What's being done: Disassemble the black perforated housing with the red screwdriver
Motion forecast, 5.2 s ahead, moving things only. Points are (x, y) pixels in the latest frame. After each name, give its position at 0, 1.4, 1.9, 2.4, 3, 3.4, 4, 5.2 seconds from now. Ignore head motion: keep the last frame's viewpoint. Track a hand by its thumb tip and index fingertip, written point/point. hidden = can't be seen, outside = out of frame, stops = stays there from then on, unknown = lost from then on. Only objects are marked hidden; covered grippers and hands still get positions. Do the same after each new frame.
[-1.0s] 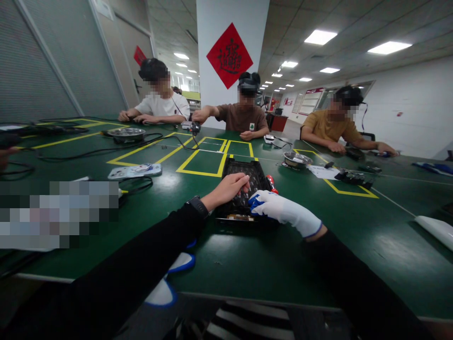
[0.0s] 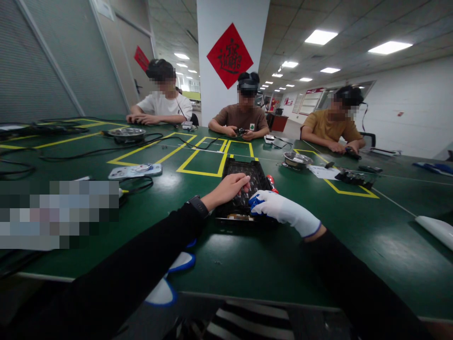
red screwdriver: (271, 181) (271, 181) (271, 181) (275, 184) (277, 169) (271, 169) (275, 168) (275, 167)
left hand: (250, 177)/(249, 189) (257, 185)/(254, 211) (258, 186)/(256, 212) (255, 181)/(252, 197) (252, 184)/(247, 193) (259, 195)/(255, 200) (258, 204)/(255, 203) (258, 202)/(255, 202)

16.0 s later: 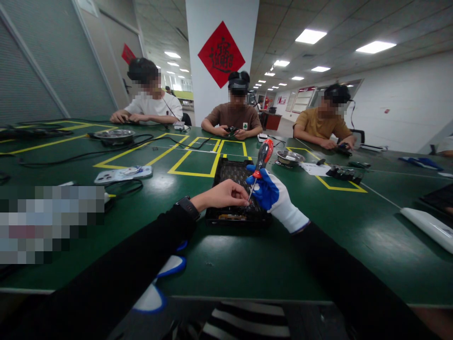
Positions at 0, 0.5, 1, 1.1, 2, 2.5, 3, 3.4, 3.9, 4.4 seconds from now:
red screwdriver: (260, 169) (263, 168) (273, 175) (274, 176) (265, 186) (267, 191) (267, 191) (262, 158) (207, 161) (206, 168)
left hand: (248, 206)/(248, 205) (249, 206)/(248, 205) (244, 182)/(240, 194) (237, 171)/(231, 185) (211, 156)/(211, 167) (220, 170)/(212, 180) (218, 170)/(213, 179) (220, 156)/(224, 170) (206, 152)/(216, 160) (213, 169)/(204, 161)
right hand: (263, 170)/(253, 169) (258, 172)/(259, 176) unknown

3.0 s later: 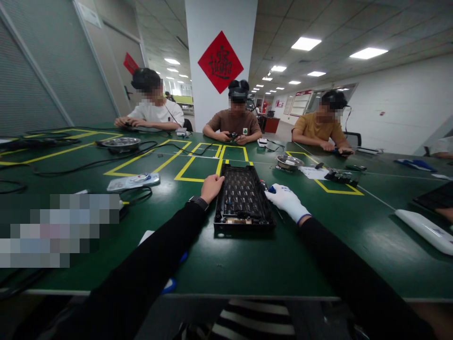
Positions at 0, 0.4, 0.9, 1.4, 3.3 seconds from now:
black perforated housing: (243, 197) (243, 197) (243, 197) (242, 197) (345, 204)
red screwdriver: (270, 195) (265, 166) (215, 170) (212, 175) (224, 177)
left hand: (223, 177)/(218, 186) (226, 165)/(230, 177) (213, 161)/(222, 168) (218, 176)/(209, 168) (223, 185)/(222, 173)
right hand: (266, 192)/(272, 192) (258, 161)/(262, 169) unknown

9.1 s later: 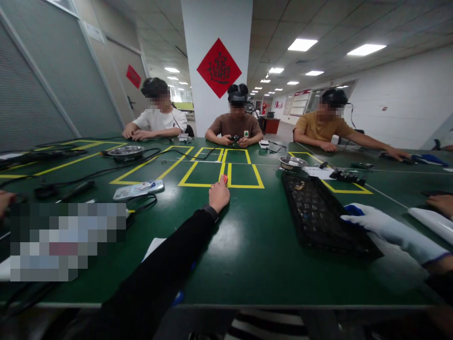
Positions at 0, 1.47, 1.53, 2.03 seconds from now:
black perforated housing: (320, 213) (250, 202) stops
red screwdriver: (224, 180) (273, 148) (277, 151) (296, 185)
left hand: (226, 187)/(223, 176) (263, 160)/(262, 154) (259, 163)/(261, 154) (222, 163)/(222, 162)
right hand: (341, 215)/(342, 215) (265, 144)/(256, 147) (268, 146)/(258, 149) (293, 179)/(287, 178)

